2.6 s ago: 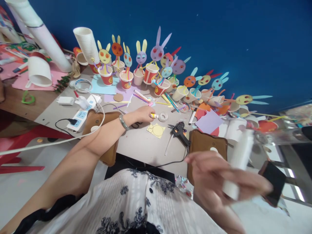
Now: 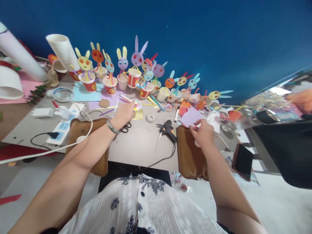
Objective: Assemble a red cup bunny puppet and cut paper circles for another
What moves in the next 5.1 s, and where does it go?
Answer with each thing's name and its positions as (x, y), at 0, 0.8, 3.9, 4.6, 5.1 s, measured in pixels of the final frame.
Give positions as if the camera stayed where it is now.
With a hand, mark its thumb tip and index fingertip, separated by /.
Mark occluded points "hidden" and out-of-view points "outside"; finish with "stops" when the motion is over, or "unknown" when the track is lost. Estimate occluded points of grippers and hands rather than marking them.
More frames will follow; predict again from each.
purple paper sheet: (191, 118) (190, 117) hidden (154, 133) (151, 135)
white marker pen: (198, 126) (198, 116) hidden (182, 136) (180, 136)
yellow glue stick: (136, 109) (136, 107) (140, 109) (144, 117) (143, 119)
left hand: (132, 111)/(134, 106) (133, 110)/(135, 106) (140, 111)/(140, 114) (145, 123)/(146, 122) (141, 127)/(141, 126)
right hand: (190, 126)/(195, 125) (195, 116)/(200, 113) unknown

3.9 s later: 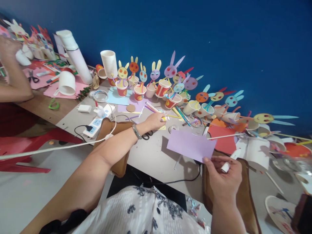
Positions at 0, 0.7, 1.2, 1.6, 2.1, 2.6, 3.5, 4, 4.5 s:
purple paper sheet: hidden (176, 148) (172, 148) (172, 150) (168, 151) (165, 150) (161, 148) stops
white marker pen: hidden (212, 159) (209, 159) (208, 160) (200, 160) (191, 159) (184, 156) stops
yellow glue stick: (165, 119) (168, 128) (166, 130) (161, 109) (160, 107) (161, 108) (166, 111) hidden hidden
left hand: (164, 122)/(163, 124) (169, 135)/(169, 134) (164, 138)/(164, 136) (166, 114)/(163, 115) (164, 111)/(163, 111) (165, 111)/(164, 112) (168, 110)/(166, 117) (166, 110)/(166, 117) unknown

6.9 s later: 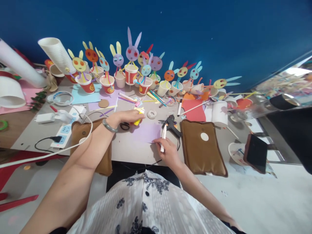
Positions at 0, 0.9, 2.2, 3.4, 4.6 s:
purple paper sheet: (147, 133) (142, 128) (136, 133) (138, 133) (139, 135)
white marker pen: (163, 138) (157, 137) (155, 138) (152, 141) (150, 141)
yellow glue stick: (139, 117) (140, 109) (148, 115) (147, 114) (148, 117)
left hand: (148, 119)/(139, 123) (150, 111)/(140, 113) (148, 121)/(148, 113) (147, 118)/(147, 112) (146, 122)/(149, 118)
right hand: (158, 143)/(154, 143) (152, 144)/(149, 139) (155, 147)/(145, 138) (149, 149)/(142, 143) (148, 150)/(139, 143)

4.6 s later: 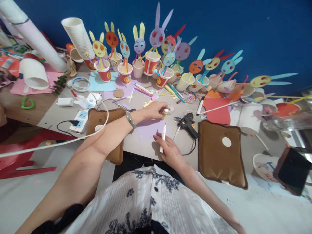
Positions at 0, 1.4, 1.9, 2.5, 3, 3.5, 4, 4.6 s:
white marker pen: (163, 138) (173, 134) (167, 137) stops
right hand: (159, 146)/(152, 138) (169, 143)/(162, 133) (166, 146)/(157, 136) (167, 146)/(158, 136) (167, 145)/(158, 136) (165, 144)/(158, 137) stops

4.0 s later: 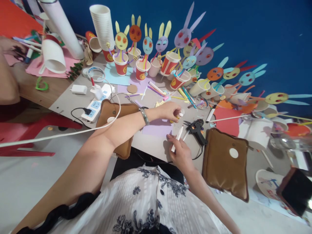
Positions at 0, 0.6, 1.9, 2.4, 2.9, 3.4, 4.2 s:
white marker pen: (177, 139) (177, 139) (176, 139) (176, 139) (184, 142) (168, 133) (167, 130)
right hand: (172, 147)/(166, 137) (172, 145)/(167, 137) (172, 147)/(166, 137) (172, 147)/(166, 137) (177, 146)/(177, 133) (169, 135)/(165, 132) (168, 132)/(165, 131)

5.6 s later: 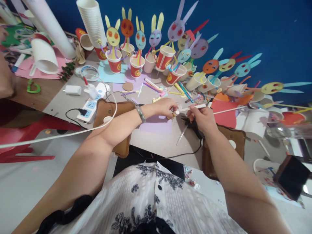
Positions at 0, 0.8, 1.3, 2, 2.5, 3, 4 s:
white marker pen: (197, 107) (180, 100) (181, 100) (188, 109) (190, 115) (189, 123) (179, 128)
right hand: (188, 105)/(188, 111) (171, 104)/(179, 111) (174, 103)/(178, 110) (179, 107)/(179, 115) (181, 112)/(181, 118) (180, 120)/(181, 122) (170, 134)/(167, 131)

